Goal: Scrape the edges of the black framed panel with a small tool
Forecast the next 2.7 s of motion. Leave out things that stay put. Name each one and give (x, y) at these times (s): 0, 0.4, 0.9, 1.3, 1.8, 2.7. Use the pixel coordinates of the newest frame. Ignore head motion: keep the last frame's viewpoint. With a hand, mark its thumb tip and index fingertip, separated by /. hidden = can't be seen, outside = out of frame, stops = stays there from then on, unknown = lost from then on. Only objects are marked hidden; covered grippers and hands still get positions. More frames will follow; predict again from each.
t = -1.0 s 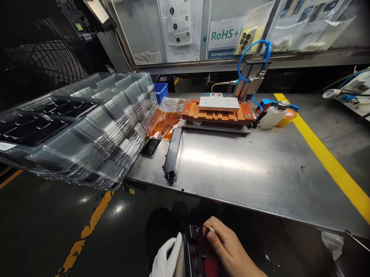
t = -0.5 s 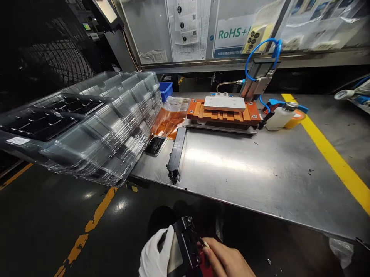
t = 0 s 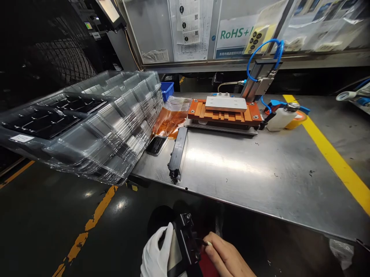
black framed panel: (181, 250) (172, 242) (155, 246) (158, 246) (160, 246) (161, 243)
small scraping knife: (208, 244) (208, 241) (201, 254) (205, 261) (217, 232) (209, 239)
left hand: (165, 245)/(170, 222) (165, 251)/(166, 220) (158, 241)/(175, 217) (158, 241)/(176, 217) (158, 245)/(179, 220) (159, 251)/(181, 222)
right hand: (207, 251)/(204, 261) (205, 244)/(206, 255) (194, 241)/(194, 262) (200, 239)/(188, 255) (207, 237)/(200, 223) (207, 240)/(201, 241)

